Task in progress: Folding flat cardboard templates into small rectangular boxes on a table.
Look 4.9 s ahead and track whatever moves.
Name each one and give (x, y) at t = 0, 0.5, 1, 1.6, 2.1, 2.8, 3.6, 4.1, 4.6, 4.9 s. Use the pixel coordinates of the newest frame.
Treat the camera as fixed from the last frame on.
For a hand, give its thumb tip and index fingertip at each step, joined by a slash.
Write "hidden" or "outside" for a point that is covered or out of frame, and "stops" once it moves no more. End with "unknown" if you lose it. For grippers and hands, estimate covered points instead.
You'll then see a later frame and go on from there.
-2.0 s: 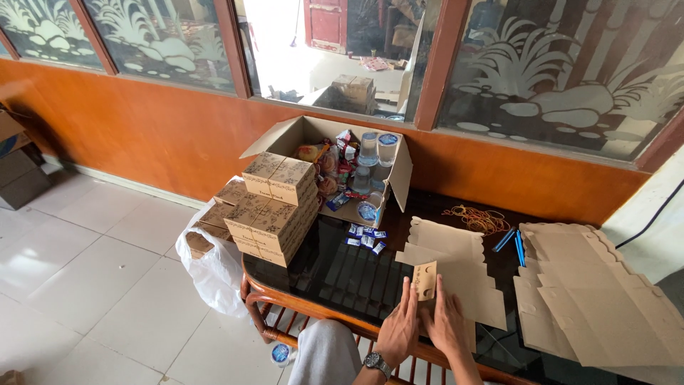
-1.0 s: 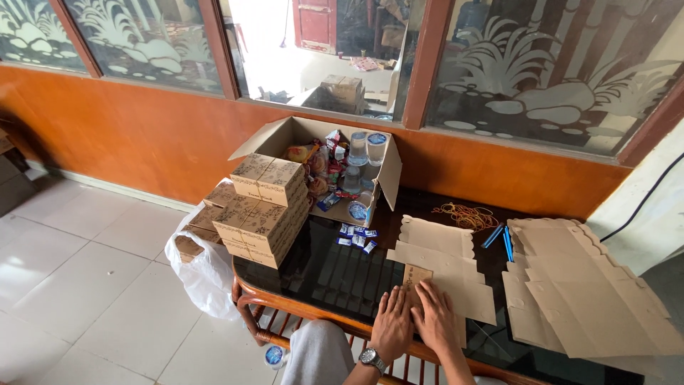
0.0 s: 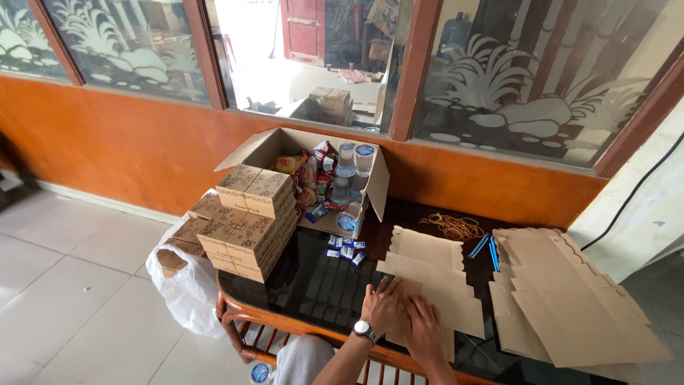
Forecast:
left hand: (404, 302)/(403, 285) (401, 297)/(402, 281) (402, 303)/(402, 283) (405, 316)/(403, 296) (403, 326)/(402, 309) (414, 330)/(410, 305) (446, 322)/(440, 303) (447, 332)/(438, 308) stops
right hand: (404, 313)/(404, 297) (407, 315)/(406, 297) (406, 313)/(407, 297) (408, 314)/(407, 298) (407, 315)/(408, 297) (410, 309)/(407, 297) (451, 298)/(445, 290) (459, 325)/(472, 315) (450, 324)/(472, 318) (452, 315)/(482, 314)

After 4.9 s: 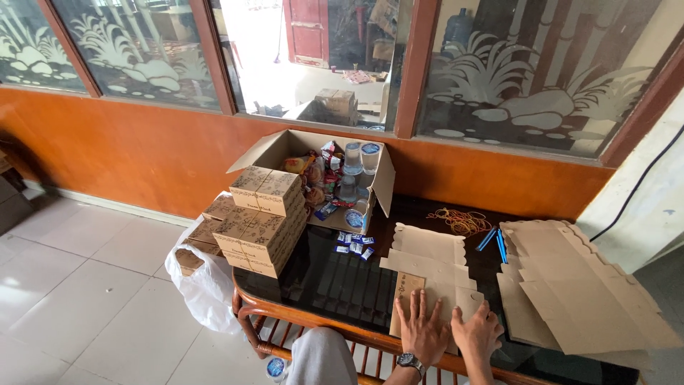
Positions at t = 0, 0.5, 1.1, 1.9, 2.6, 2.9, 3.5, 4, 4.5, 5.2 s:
left hand: (450, 323)/(441, 299) (450, 322)/(440, 298) (450, 322)/(438, 318) (450, 323)/(437, 296) (450, 324)/(436, 297) (449, 325)/(436, 297) (449, 325)/(436, 295) (449, 324)/(435, 296) (454, 345)/(435, 304) (405, 302)/(399, 300)
right hand: (458, 306)/(487, 305) (465, 297)/(479, 298) (452, 315)/(449, 307) (451, 316)/(456, 303) (449, 302)/(452, 286) (448, 302)/(452, 285) (450, 309)/(451, 298) (453, 332)/(449, 322) (438, 316)/(440, 305) (411, 303)/(416, 287)

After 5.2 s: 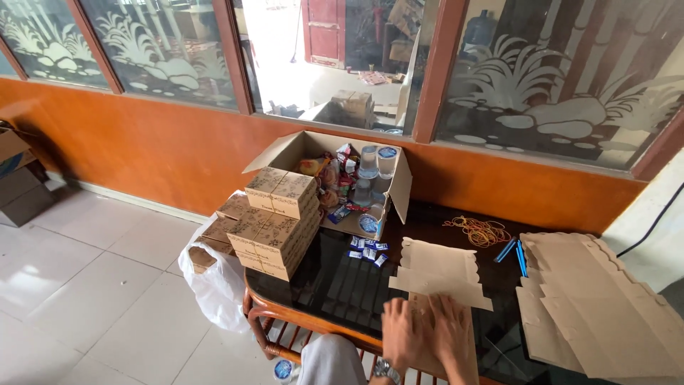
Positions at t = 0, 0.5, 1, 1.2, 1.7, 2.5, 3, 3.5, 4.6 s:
left hand: (418, 313)/(411, 310) (412, 305)/(387, 281) (414, 308)/(409, 280) (413, 309)/(418, 279) (417, 311)/(418, 289) (418, 307)/(417, 292) (421, 292)/(418, 274) (416, 300)/(417, 276) (459, 330)/(457, 305)
right hand: (423, 313)/(429, 296) (420, 314)/(424, 292) (421, 314)/(426, 295) (421, 312)/(431, 290) (422, 313)/(426, 287) (423, 312)/(427, 295) (423, 312)/(427, 293) (424, 312)/(430, 294) (463, 309)/(466, 299)

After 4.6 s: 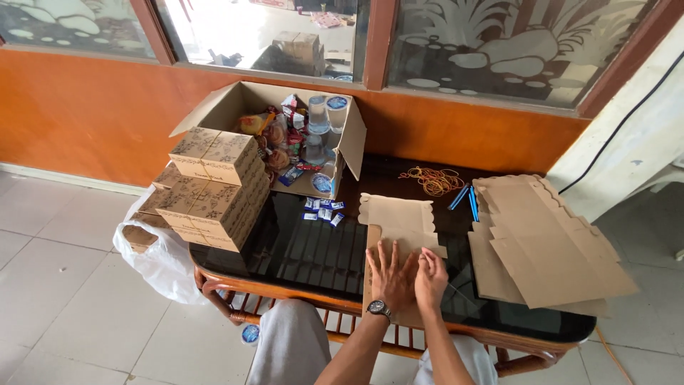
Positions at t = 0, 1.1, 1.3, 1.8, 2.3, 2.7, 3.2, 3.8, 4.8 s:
brown cardboard box template: (398, 257) (399, 253) (400, 254) (400, 255) (399, 255) (400, 255) (399, 254) (400, 255) (430, 282)
left hand: (417, 278)/(416, 254) (421, 275)/(416, 253) (422, 275)/(416, 253) (421, 277)/(404, 244) (422, 276)/(411, 249) (423, 276)/(411, 250) (423, 276)/(409, 250) (421, 277)/(409, 250) (414, 260)/(408, 257)
right hand: (422, 257)/(424, 247) (447, 247)/(443, 240) (437, 251)/(433, 244) (425, 252)/(426, 244) (427, 248)/(424, 242) (428, 247)/(422, 235) (432, 253)/(421, 241) (427, 271)/(428, 256) (475, 342)/(488, 330)

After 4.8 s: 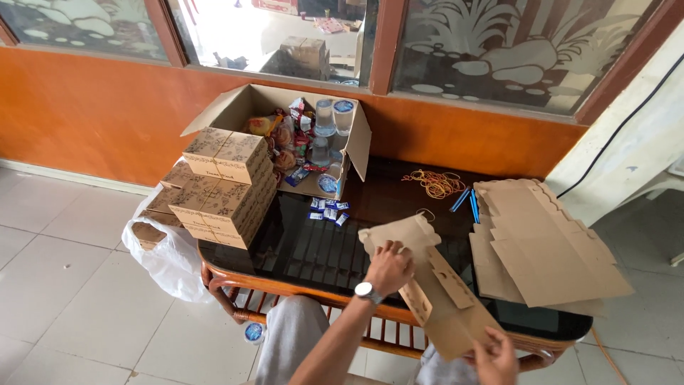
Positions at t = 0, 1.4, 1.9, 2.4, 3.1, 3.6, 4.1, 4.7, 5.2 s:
brown cardboard box template: (430, 283) (417, 262) (414, 263) (415, 263) (414, 262) (414, 262) (414, 263) (414, 263) (387, 255)
left hand: (415, 261)/(409, 258) (363, 292)/(363, 289) (353, 284)/(352, 278) (354, 284)/(354, 278) (356, 286)/(356, 282) (359, 286)/(356, 284) (387, 286)/(357, 285) (350, 287)/(356, 283) (367, 318)/(373, 309)
right hand: (473, 342)/(485, 331) (387, 304)/(387, 292) (390, 290)/(394, 285) (385, 290)/(386, 286) (376, 289)/(386, 286) (380, 291)/(385, 285) (393, 291)/(389, 282) (393, 292)/(390, 283) (384, 295)/(387, 289)

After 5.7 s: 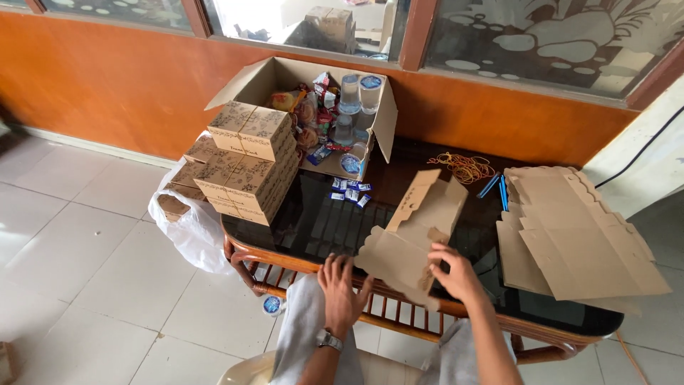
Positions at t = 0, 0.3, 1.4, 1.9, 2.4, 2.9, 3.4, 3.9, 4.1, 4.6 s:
left hand: (371, 277)/(353, 258) (386, 286)/(378, 271) (402, 293)/(401, 277) (400, 297)/(397, 271) (395, 290)/(392, 262) (397, 263)/(395, 239) (396, 259)/(394, 241) (390, 284)/(392, 265) (389, 289)/(391, 269) (388, 282)/(391, 274)
right hand: (433, 268)/(428, 258) (441, 257)/(441, 248) (427, 274)/(424, 250) (395, 273)/(392, 253) (396, 275)/(393, 255) (396, 275)/(395, 253) (398, 273)/(396, 259) (396, 273)/(393, 254) (397, 272)/(392, 255) (425, 284)/(430, 270)

